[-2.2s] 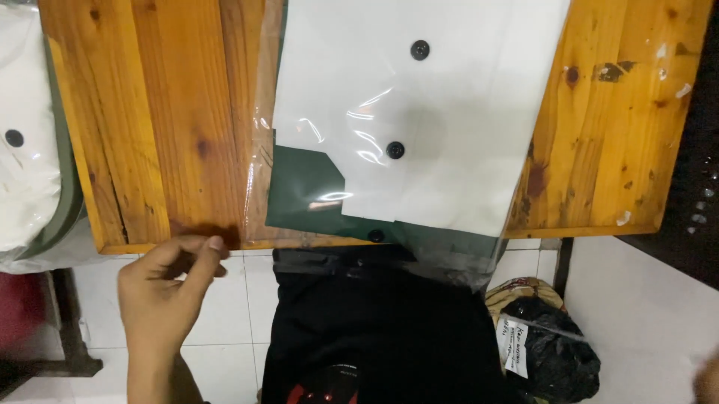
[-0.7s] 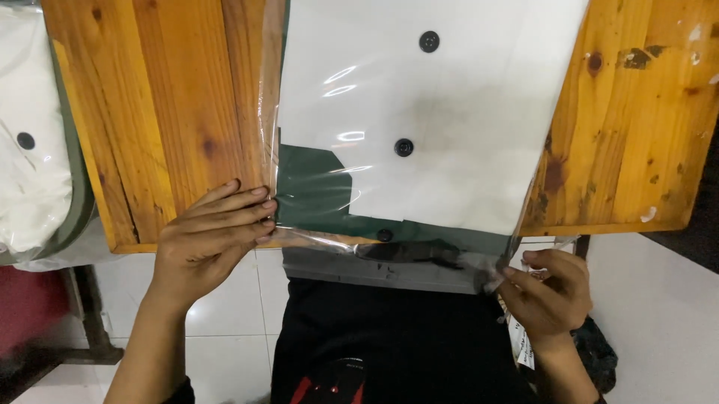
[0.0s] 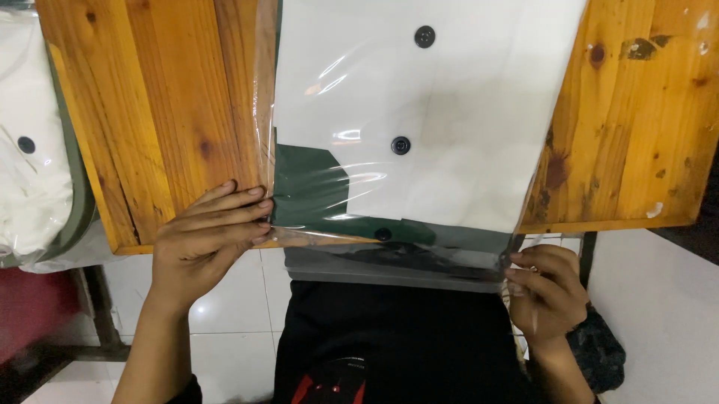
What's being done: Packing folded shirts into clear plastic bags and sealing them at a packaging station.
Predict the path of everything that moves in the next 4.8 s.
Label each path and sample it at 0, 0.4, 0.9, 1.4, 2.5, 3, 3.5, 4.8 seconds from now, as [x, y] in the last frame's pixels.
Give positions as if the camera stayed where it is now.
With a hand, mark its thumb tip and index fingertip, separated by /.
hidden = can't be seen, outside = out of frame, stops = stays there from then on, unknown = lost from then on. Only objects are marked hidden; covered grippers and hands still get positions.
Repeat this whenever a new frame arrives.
bagged green and white shirt: [413, 123] [415, 119] [421, 117] [421, 115] [416, 104] [423, 83] [430, 70] [181, 81]
thin clear adhesive backing strip: [534, 286] [550, 310] [551, 301] hidden hidden [495, 176] [486, 175] hidden
left hand: [258, 237]/[267, 229] [258, 233]/[263, 221] [258, 219]/[260, 212] [258, 208]/[251, 204] [237, 199]/[209, 172] [334, 185]/[338, 112] [274, 120]/[234, 56] outside
right hand: [516, 274]/[508, 273] [525, 263]/[514, 264] [530, 244]/[518, 242] [530, 229]/[526, 233] [587, 230]/[601, 237] [436, 189]/[467, 123] [440, 190]/[463, 121] [319, 160]/[300, 122]

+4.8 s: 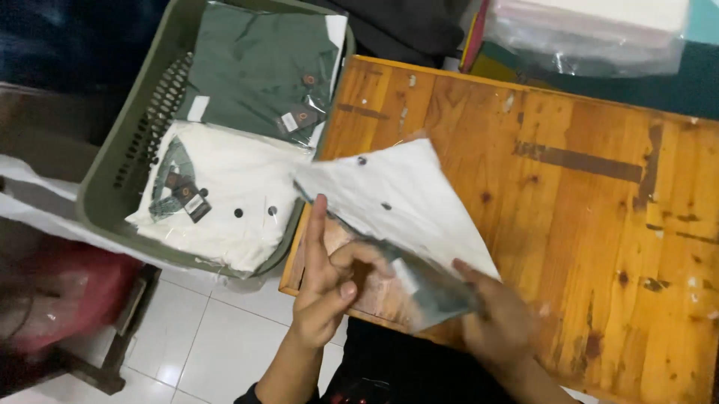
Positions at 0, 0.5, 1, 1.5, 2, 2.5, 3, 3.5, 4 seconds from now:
bagged green and white shirt: [404, 224] [525, 172] [517, 163] [499, 196] [445, 199] [434, 217] [411, 189] [331, 97] [286, 70]
left hand: [358, 279]/[325, 206] [419, 130]/[398, 93] [453, 190]/[449, 149] [458, 243]/[464, 203] [363, 176]/[353, 142] [344, 166]/[341, 169] [312, 156]/[317, 147] [222, 82]/[219, 67] [193, 68]/[186, 59]
right hand: [468, 286]/[463, 265] [612, 192]/[600, 177] [531, 213]/[557, 176] [495, 246]/[512, 209] [441, 280]/[456, 232] [440, 278]/[459, 233] [454, 199]/[491, 172] [379, 120]/[377, 100] [314, 70]/[313, 61]

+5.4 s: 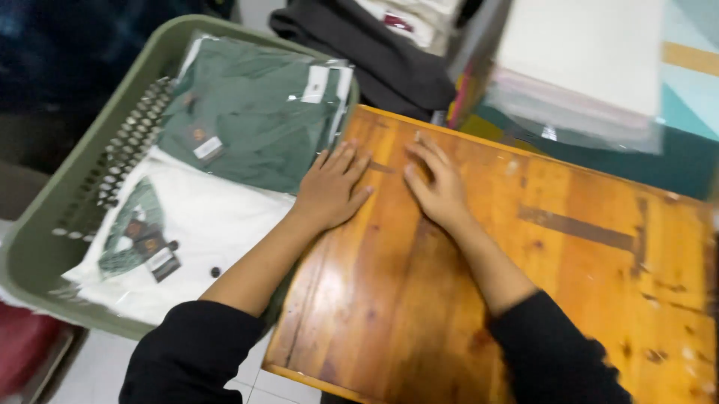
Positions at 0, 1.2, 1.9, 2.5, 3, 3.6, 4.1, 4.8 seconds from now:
folded green shirt with tag: hidden outside outside outside outside [582, 311] [545, 309] [538, 308]
clear plastic shirt bag: hidden outside outside outside outside [587, 307] [551, 310] [550, 299]
left hand: [366, 185]/[365, 152] [380, 192]/[368, 157] [394, 201]/[402, 193] outside outside [441, 343]/[469, 318] [480, 237]/[460, 188] [441, 197]/[442, 171]
right hand: [412, 169]/[413, 147] [667, 340]/[685, 312] outside outside outside outside/[629, 374] [633, 288]/[625, 262] [624, 308]/[626, 288]

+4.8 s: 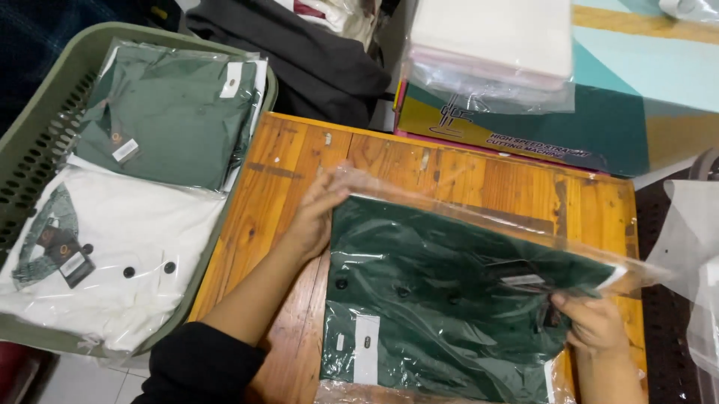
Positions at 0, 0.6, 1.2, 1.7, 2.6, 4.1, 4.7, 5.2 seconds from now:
folded green shirt with tag: [455, 303] [461, 295] [452, 298] [452, 301] [463, 280] [489, 246] [466, 250] [465, 250]
clear plastic shirt bag: [466, 292] [469, 290] [458, 292] [457, 296] [468, 277] [489, 246] [470, 249] [473, 253]
left hand: [347, 195]/[350, 168] [353, 202]/[375, 199] [356, 195]/[391, 193] [350, 204]/[388, 211] [336, 166]/[331, 166] [352, 219]/[358, 159] [330, 206]/[338, 179] [352, 225]/[354, 214]
right hand: [554, 296]/[555, 275] [556, 271]/[563, 240] [544, 271]/[549, 235] [543, 272]/[546, 239] [560, 271]/[566, 236] [593, 259]/[606, 227] [574, 246]/[578, 222] [585, 242]/[585, 229]

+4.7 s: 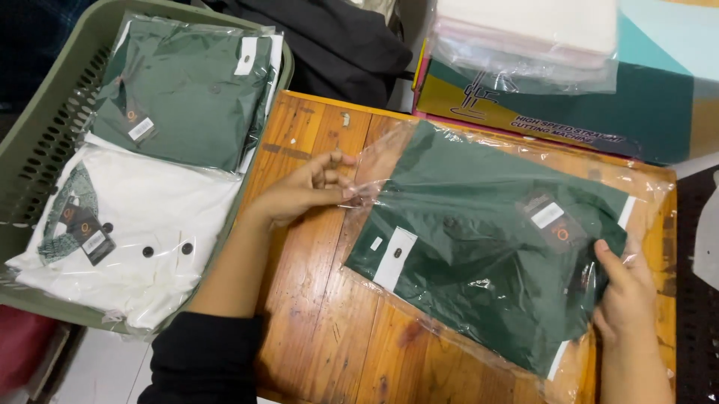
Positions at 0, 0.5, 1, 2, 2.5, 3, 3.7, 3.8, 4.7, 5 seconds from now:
folded green shirt with tag: [489, 241] [488, 241] [466, 237] [340, 199] [341, 203] stops
clear plastic shirt bag: [494, 241] [497, 245] [480, 240] [520, 290] [540, 315] [546, 288] [558, 236] [547, 235] [539, 142] [472, 261]
left hand: [348, 193]/[356, 165] [370, 213]/[372, 201] [364, 209]/[368, 198] [263, 211]/[262, 175] [401, 268]/[389, 256] [481, 294]/[495, 218] [543, 153]/[511, 139] [505, 141]/[488, 144] [349, 173]/[357, 170] [342, 267]/[349, 277]
right hand: [606, 241]/[611, 215] [618, 236]/[618, 221] [622, 238]/[601, 232] unknown

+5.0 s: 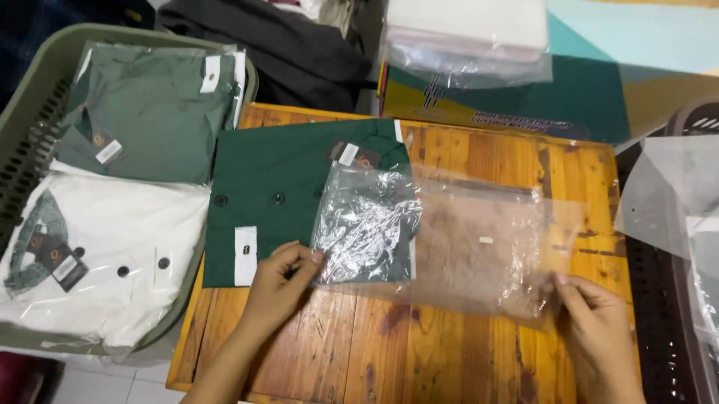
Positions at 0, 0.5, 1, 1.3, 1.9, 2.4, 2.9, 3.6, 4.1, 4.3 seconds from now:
clear plastic shirt bag: [438, 241] [441, 242] [439, 247] [438, 251] [438, 258] [433, 266] [433, 271] [366, 342] [162, 396] [30, 398]
left hand: [316, 258]/[323, 268] [395, 247]/[402, 204] [403, 254]/[410, 210] [376, 217]/[391, 183] [374, 210]/[375, 185] [363, 205]/[368, 203] [332, 232]/[346, 229] [268, 286]/[274, 286] outside [9, 393]/outside
right hand: [559, 284]/[550, 282] [502, 249]/[509, 209] [483, 255]/[491, 217] [506, 242]/[498, 218] [508, 230]/[515, 222] [515, 246]/[505, 241] [522, 273]/[510, 251] [476, 280]/[479, 275] [279, 328]/[261, 298] [145, 361]/[105, 364]

